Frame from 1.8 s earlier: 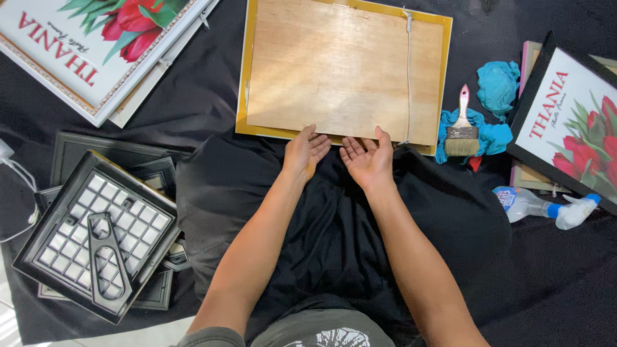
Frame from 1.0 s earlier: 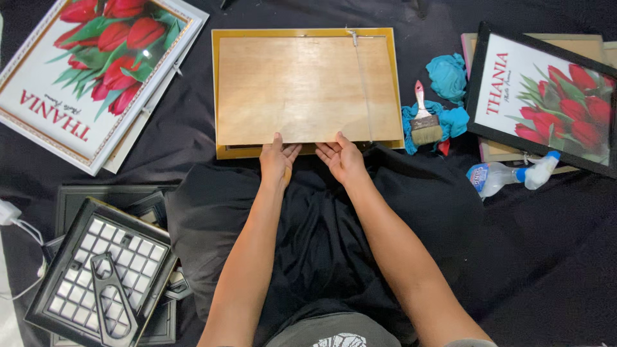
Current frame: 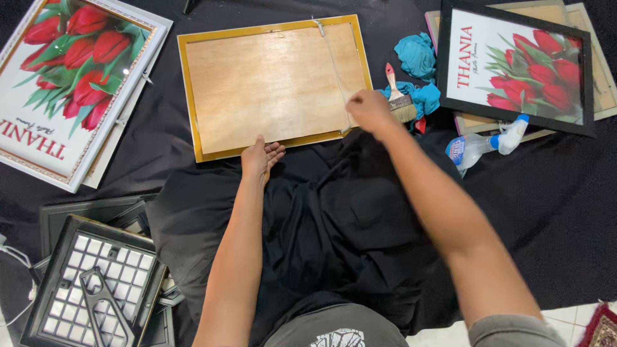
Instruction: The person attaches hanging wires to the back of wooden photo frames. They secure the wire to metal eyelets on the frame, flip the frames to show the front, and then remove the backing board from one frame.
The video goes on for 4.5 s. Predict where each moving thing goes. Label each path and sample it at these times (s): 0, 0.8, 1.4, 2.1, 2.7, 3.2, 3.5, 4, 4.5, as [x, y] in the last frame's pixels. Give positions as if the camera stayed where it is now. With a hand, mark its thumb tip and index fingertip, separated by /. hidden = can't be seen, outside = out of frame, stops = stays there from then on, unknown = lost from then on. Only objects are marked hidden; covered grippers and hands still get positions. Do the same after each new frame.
gold-backed photo frame: [276, 86] [277, 86] [258, 87] stops
plywood backing board: [274, 90] [277, 86] [258, 87] stops
white hanging wire: [336, 75] [333, 76] [333, 76] [321, 96] [327, 80] [331, 79] [319, 80] [313, 81] [317, 77]
left hand: [260, 129]/[274, 139] [276, 143]/[282, 155] [321, 153]/[318, 142] [303, 143]/[305, 145] [308, 147]/[307, 140] [313, 150]/[311, 146] [308, 148]/[304, 144] [313, 150]/[312, 146] [314, 149]/[312, 147]
right hand: [343, 102]/[346, 101] [361, 106]/[377, 98] [341, 132]/[340, 120] [322, 151]/[322, 142] [313, 154]/[319, 142] [319, 146]/[316, 146] [322, 145]/[317, 144] [323, 143]/[320, 145] [319, 142]/[327, 144]

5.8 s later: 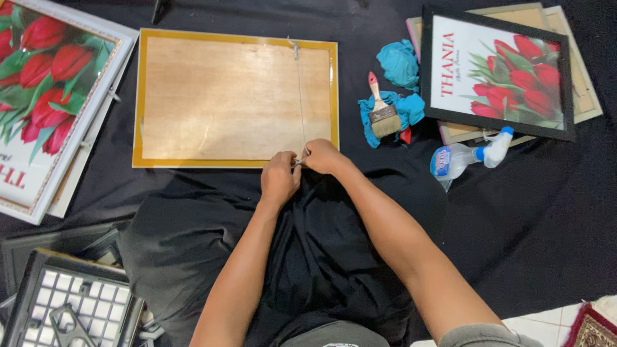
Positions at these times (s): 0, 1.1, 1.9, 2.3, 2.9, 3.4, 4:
left hand: [298, 166]/[294, 158] [299, 162]/[297, 160] [298, 157]/[294, 158] [298, 162]/[292, 163] [299, 162]/[291, 166] [301, 159]/[294, 160] [293, 154]/[291, 151]

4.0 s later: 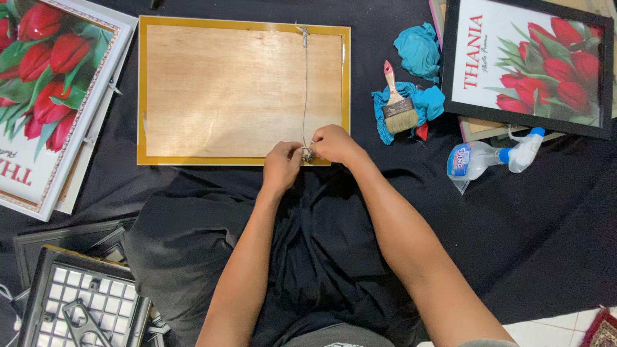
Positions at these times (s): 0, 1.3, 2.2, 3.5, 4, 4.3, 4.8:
left hand: [301, 149]/[300, 146] [309, 159]/[308, 152] [286, 142]/[290, 149] [287, 144]/[290, 135] [306, 160]/[304, 156] [303, 153]/[301, 154] [311, 162]/[309, 167]
right hand: [311, 148]/[313, 148] [311, 142]/[313, 147] [314, 147]/[316, 150] [315, 150]/[316, 153] [310, 147]/[312, 149] [306, 146]/[308, 149] [299, 155]/[299, 154]

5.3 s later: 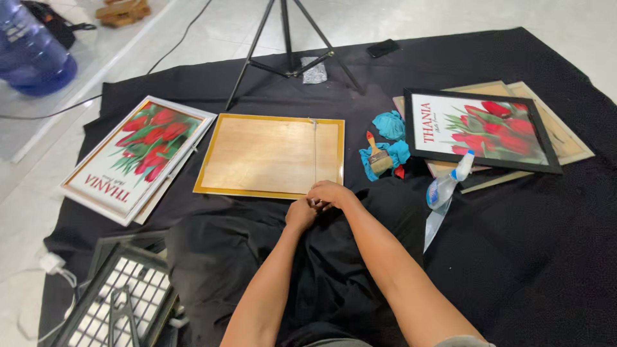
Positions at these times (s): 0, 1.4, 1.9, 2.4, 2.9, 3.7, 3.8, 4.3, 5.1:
left hand: [323, 198]/[314, 200] [308, 205]/[307, 201] [319, 194]/[317, 192] [323, 194]/[318, 189] [315, 193]/[313, 197] [324, 195]/[320, 194] [322, 193]/[320, 192] [302, 180]/[303, 187] [316, 192]/[313, 192]
right hand: [303, 196]/[305, 197] [307, 196]/[310, 197] [314, 184]/[318, 187] [315, 186]/[321, 188] [318, 184]/[321, 186] stops

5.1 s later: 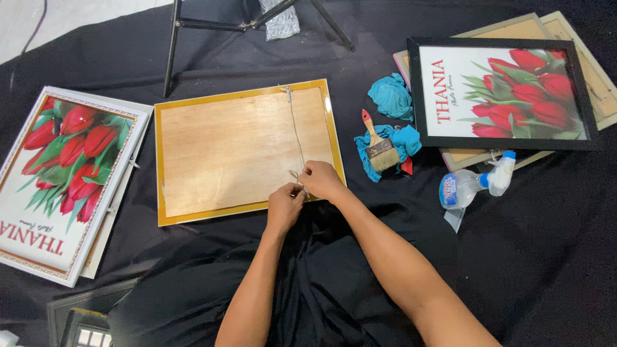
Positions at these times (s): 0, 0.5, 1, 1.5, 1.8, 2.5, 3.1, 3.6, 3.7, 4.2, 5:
left hand: [304, 191]/[302, 189] [308, 194]/[304, 192] [311, 196]/[305, 190] [308, 194]/[304, 191] [304, 193]/[300, 191] [299, 189]/[301, 195] [302, 186]/[295, 182] [292, 191]/[294, 198] [287, 185]/[288, 195] [312, 196]/[306, 196] [293, 195]/[295, 201]
right hand: [301, 176]/[306, 177] [304, 176]/[307, 176] [305, 174]/[308, 172] [308, 173]/[313, 170] [307, 173]/[312, 171] [308, 171]/[312, 171] [306, 172]/[310, 172] [308, 172]/[312, 169] [311, 171]/[314, 168] [309, 173]/[310, 171] [313, 168]/[315, 171]

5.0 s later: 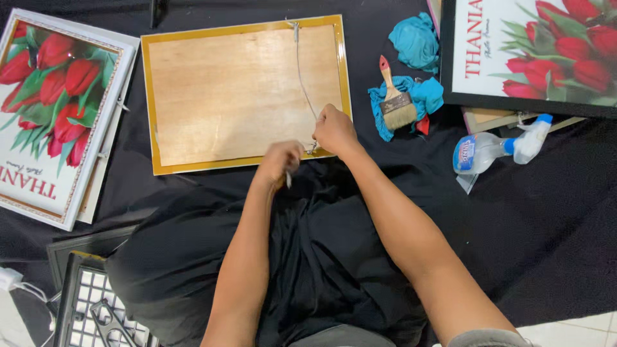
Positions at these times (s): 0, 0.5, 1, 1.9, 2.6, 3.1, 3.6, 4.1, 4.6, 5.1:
white hanging wire: [303, 89] [302, 90] [302, 91] [306, 94] [307, 95] [307, 94] [306, 94] [309, 91] [341, 71] [403, 32]
left hand: [297, 149]/[299, 156] [313, 150]/[309, 148] [302, 150]/[305, 159] [301, 145]/[298, 142] [310, 153]/[306, 153] [301, 150]/[295, 143] [290, 152]/[297, 147] [197, 117]/[191, 106] [342, 185]/[339, 188] [304, 165]/[301, 167]
right hand: [319, 121]/[322, 124] [314, 125]/[316, 126] [315, 129]/[316, 130] [314, 121]/[316, 124] [311, 119]/[316, 121] [313, 132]/[317, 130] [310, 131]/[312, 135] [302, 110]/[304, 117] [385, 63]/[370, 40] [343, 74]/[349, 60]

